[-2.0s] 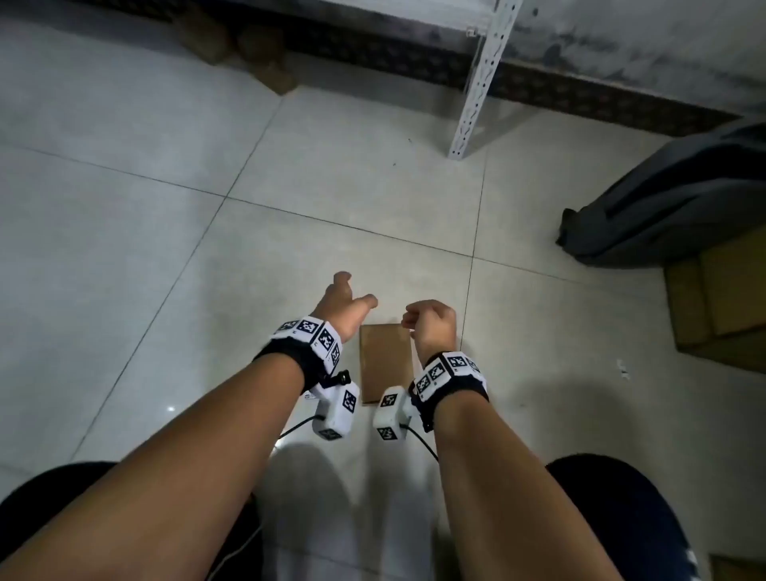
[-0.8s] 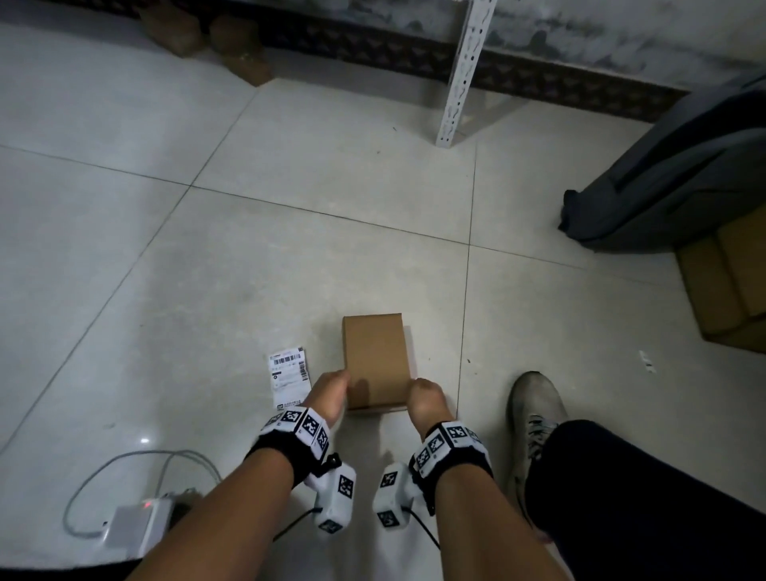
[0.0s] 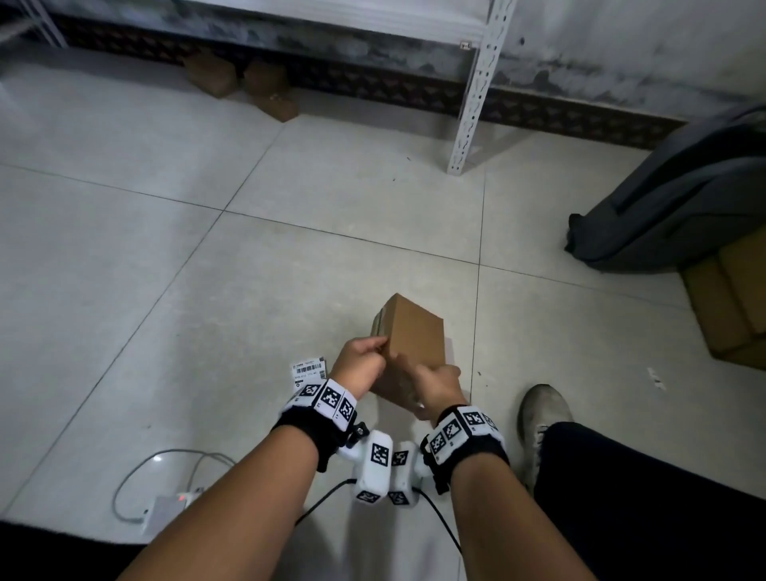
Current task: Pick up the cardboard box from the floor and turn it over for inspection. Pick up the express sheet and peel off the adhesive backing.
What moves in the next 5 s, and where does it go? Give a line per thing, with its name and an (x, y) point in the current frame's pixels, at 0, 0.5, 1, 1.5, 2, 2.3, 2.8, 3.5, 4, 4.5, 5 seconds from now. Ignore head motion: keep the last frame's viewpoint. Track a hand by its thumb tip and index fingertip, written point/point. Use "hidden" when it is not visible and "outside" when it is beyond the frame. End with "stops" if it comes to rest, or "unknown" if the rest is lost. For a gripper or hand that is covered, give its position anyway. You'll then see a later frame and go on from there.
brown cardboard box: (409, 347) (402, 352) (374, 336) (393, 345) (387, 358) (382, 378) (385, 397) (386, 410) stops
white printed shipping label: (309, 375) (309, 375) (309, 375) (309, 375) (309, 375) (309, 375) (309, 375) (311, 373) (316, 364) (398, 347) (389, 401)
left hand: (378, 372)/(390, 340) (390, 351)/(381, 339) (379, 333)/(361, 322) (377, 338)/(367, 332) (362, 354)/(367, 340) (377, 372)/(366, 350) (374, 422)/(370, 407) (318, 402)/(304, 400) (313, 377)/(313, 386) (382, 380)/(361, 364) (356, 352)/(360, 355)
right hand: (389, 351)/(418, 372) (392, 359)/(418, 376) (388, 350)/(388, 358) (398, 356)/(416, 338) (414, 359)/(408, 361) (414, 370)/(403, 380) (404, 399)/(401, 394) (406, 370)/(412, 353) (408, 373)/(405, 362) (394, 343)/(391, 346) (378, 393)/(378, 393)

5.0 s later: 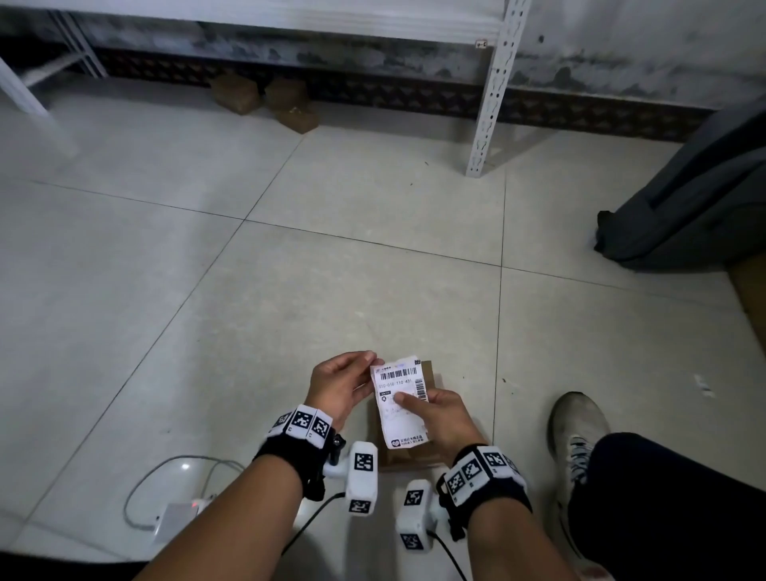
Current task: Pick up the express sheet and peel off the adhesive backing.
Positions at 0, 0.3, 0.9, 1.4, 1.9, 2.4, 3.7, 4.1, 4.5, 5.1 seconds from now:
left hand: (370, 355)/(375, 358) (376, 364)/(378, 364) (394, 382)/(399, 384) (394, 390)/(395, 385) (389, 383)/(392, 382) (385, 383)/(389, 383) (396, 386)/(395, 387) (394, 387)/(403, 387) (386, 379)/(391, 391) (384, 374)/(395, 388)
right hand: (394, 398)/(394, 399) (398, 384)/(397, 386) (403, 383)/(405, 390) (399, 387)/(396, 390) (405, 382)/(397, 386) (404, 390)/(398, 393) (397, 387)/(387, 391) (402, 382)/(398, 394) (394, 383)/(392, 396) (402, 390)/(402, 389)

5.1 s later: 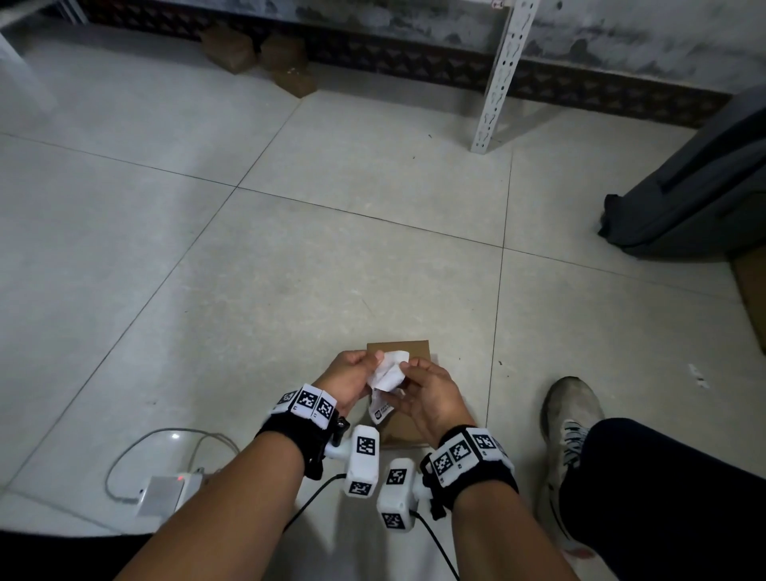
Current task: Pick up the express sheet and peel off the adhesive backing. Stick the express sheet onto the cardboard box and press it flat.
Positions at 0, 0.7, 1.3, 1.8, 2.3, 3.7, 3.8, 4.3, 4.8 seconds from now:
white printed shipping label: (387, 381) (394, 369) (393, 375) (390, 381) (391, 386) (420, 379) (420, 380) (417, 376) (412, 381)
white label backing paper: hidden (372, 361) (360, 365) (347, 370) (335, 375) (321, 426) (321, 425) hidden hidden
left hand: (380, 352)/(391, 367) (358, 349)/(371, 355) (346, 350)/(351, 363) (327, 355)/(333, 368) (307, 361)/(308, 379) (313, 418)/(312, 407) (313, 416)/(312, 405) (416, 405)/(417, 383) (403, 384)/(410, 378)
right hand: (399, 369)/(398, 368) (403, 367)/(403, 367) (407, 375)/(413, 377) (408, 383)/(412, 384) (412, 386)/(415, 389) (434, 375)/(427, 377) (434, 376)/(426, 379) (430, 372)/(416, 374) (423, 373)/(412, 392)

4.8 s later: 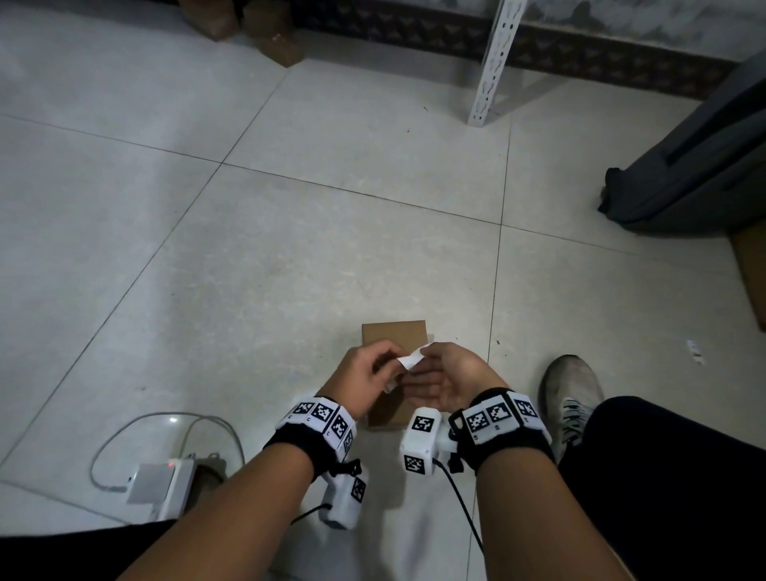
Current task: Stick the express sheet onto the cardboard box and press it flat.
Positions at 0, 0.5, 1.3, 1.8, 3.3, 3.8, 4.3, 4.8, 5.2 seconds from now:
white printed shipping label: (409, 362) (391, 358) (391, 361) (402, 361) (393, 362) (394, 363) (398, 374) stops
left hand: (399, 365)/(407, 358) (376, 341)/(379, 359) (392, 374)/(386, 348) (384, 340)/(384, 335) (381, 338)/(378, 342) (381, 335)/(367, 346) (374, 343)/(359, 353) (389, 415)/(375, 385) (390, 411)/(380, 392)
right hand: (420, 353)/(409, 372) (406, 348)/(404, 351) (405, 381)/(405, 349) (406, 381)/(410, 341) (403, 364)/(405, 326) (407, 369)/(409, 338) (409, 389)/(441, 382) (412, 413)/(411, 399) (425, 422)/(413, 409)

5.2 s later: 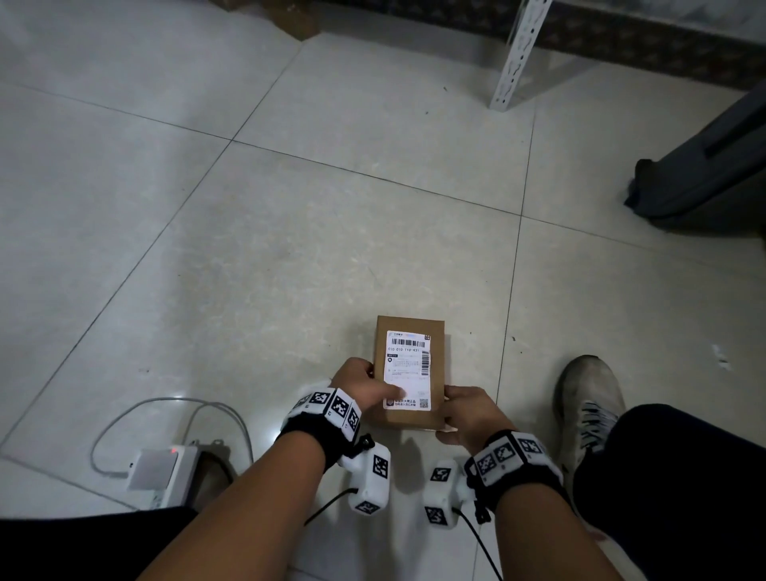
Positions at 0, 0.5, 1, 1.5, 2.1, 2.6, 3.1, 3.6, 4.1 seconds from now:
brown cardboard box: (409, 373) (409, 365) (413, 366) (412, 366) (408, 369) (408, 369) (408, 371) (406, 357) (395, 320)
white printed shipping label: (408, 370) (407, 364) (409, 365) (409, 366) (406, 367) (406, 367) (407, 369) (405, 350) (395, 313)
left hand: (401, 407)/(391, 386) (402, 398)/(377, 320) (401, 399)/(403, 324) (393, 399)/(400, 322) (393, 401)/(397, 325) (394, 401)/(401, 334) (391, 375)/(394, 336) (377, 338)/(394, 358) (363, 337)/(379, 314)
right hand: (437, 419)/(425, 406) (425, 396)/(425, 331) (423, 404)/(431, 329) (432, 406)/(432, 335) (429, 404)/(431, 347) (425, 398)/(427, 350) (420, 383)/(442, 341) (443, 357)/(417, 366) (430, 325)/(408, 325)

